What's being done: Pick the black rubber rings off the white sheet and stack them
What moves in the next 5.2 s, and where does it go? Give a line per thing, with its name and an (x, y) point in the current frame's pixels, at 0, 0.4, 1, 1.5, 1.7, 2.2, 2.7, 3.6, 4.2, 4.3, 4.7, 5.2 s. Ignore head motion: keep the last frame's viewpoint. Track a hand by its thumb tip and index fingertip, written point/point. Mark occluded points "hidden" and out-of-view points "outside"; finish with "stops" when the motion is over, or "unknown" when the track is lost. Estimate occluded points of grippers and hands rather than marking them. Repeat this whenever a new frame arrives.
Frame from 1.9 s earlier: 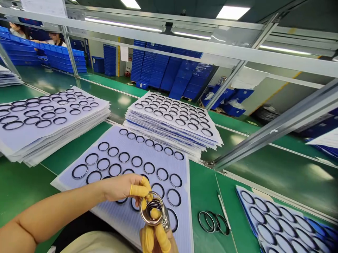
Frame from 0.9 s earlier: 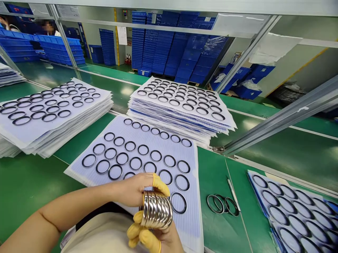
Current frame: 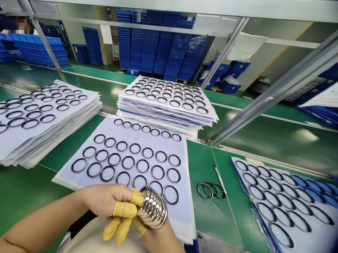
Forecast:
stack of shiny metal rings: (153, 207) (157, 210) (156, 209) (159, 206) (162, 204) (165, 204) (161, 198) (160, 202) (165, 203) (165, 204) (166, 202) (161, 193)
left hand: (140, 211)/(143, 228) (140, 216)/(138, 236) (150, 200)/(151, 221) (155, 204)/(151, 216) (157, 205)/(154, 216) (159, 205)/(150, 212) (157, 196)/(152, 209) (141, 225)/(144, 234) (158, 193)/(163, 221) (162, 194)/(164, 219) (165, 205)/(162, 211) (160, 191)/(151, 204)
right hand: (129, 215)/(120, 204) (135, 248)/(142, 187) (141, 242)/(143, 189) (149, 225)/(150, 183) (152, 217)/(154, 183) (153, 213)/(156, 184) (158, 225)/(153, 207) unknown

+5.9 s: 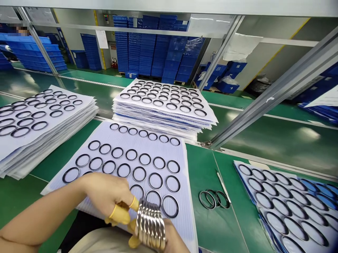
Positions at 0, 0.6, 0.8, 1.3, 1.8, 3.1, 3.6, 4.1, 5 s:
stack of shiny metal rings: (151, 226) (166, 223) (163, 223) (160, 225) (155, 215) (158, 222) (154, 221) (166, 216) (158, 204)
left hand: (126, 227)/(126, 232) (147, 210)/(160, 247) (159, 210)/(155, 232) (160, 225)/(146, 224) (150, 210)/(156, 215) (154, 214)/(153, 222) (135, 225)/(132, 225) (152, 204)/(159, 234) (154, 200)/(161, 207)
right hand: outside/(137, 217) outside/(152, 192) outside/(152, 194) outside/(151, 188) (145, 242)/(138, 222) (146, 243)/(133, 221) outside/(134, 215) outside/(151, 185) unknown

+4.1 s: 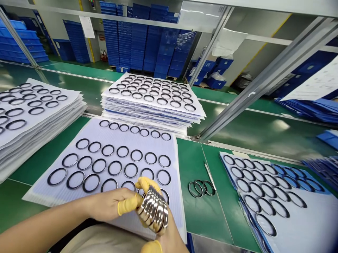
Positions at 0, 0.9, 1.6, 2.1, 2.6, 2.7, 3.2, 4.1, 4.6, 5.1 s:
stack of shiny metal rings: (154, 210) (147, 200) (171, 149) (169, 141) (153, 137) (152, 135) (145, 131) (124, 132) hidden hidden
left hand: (140, 200)/(148, 227) (143, 196)/(150, 201) (127, 175)/(132, 166) (113, 173)/(118, 167) (111, 172)/(115, 168) (109, 172)/(114, 166) (105, 171)/(111, 165) (98, 172)/(103, 165) (95, 172)/(102, 166) (92, 174)/(97, 167)

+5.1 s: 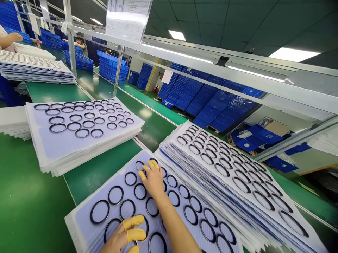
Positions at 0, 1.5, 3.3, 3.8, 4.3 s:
black and silver ring: (187, 244) (187, 244) (187, 244) (187, 245) outside
left hand: (135, 244)/(142, 235) outside outside outside outside
right hand: (142, 171)/(143, 167) outside unknown

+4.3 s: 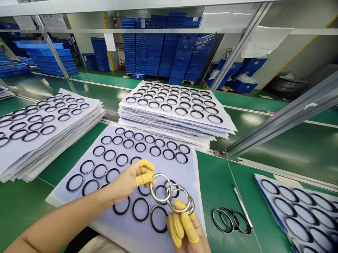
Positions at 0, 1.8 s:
second stack of shiny metal rings: (181, 200) (173, 204)
black and silver ring: (136, 162) (150, 172)
left hand: (154, 174)/(153, 173) (144, 167)/(144, 172)
right hand: (184, 211)/(175, 208) (171, 210)/(164, 207)

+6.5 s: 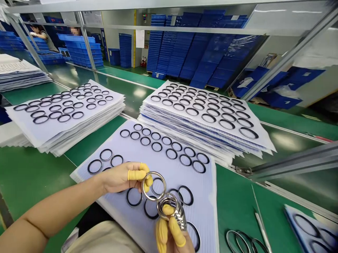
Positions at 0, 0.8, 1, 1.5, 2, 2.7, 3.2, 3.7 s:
second stack of shiny metal rings: (172, 210) (165, 235) (167, 235) (175, 238) outside outside stops
left hand: (148, 173)/(146, 179) (166, 224)/(181, 217) (170, 226)/(181, 219) (152, 213)/(159, 215) outside outside (173, 240)/(160, 252) (166, 243)/outside
right hand: (171, 216)/(163, 214) outside/(141, 234) outside/(141, 236) (149, 238)/(150, 220) outside/(149, 219) outside/(143, 249) outside/(172, 210) outside/(155, 248)

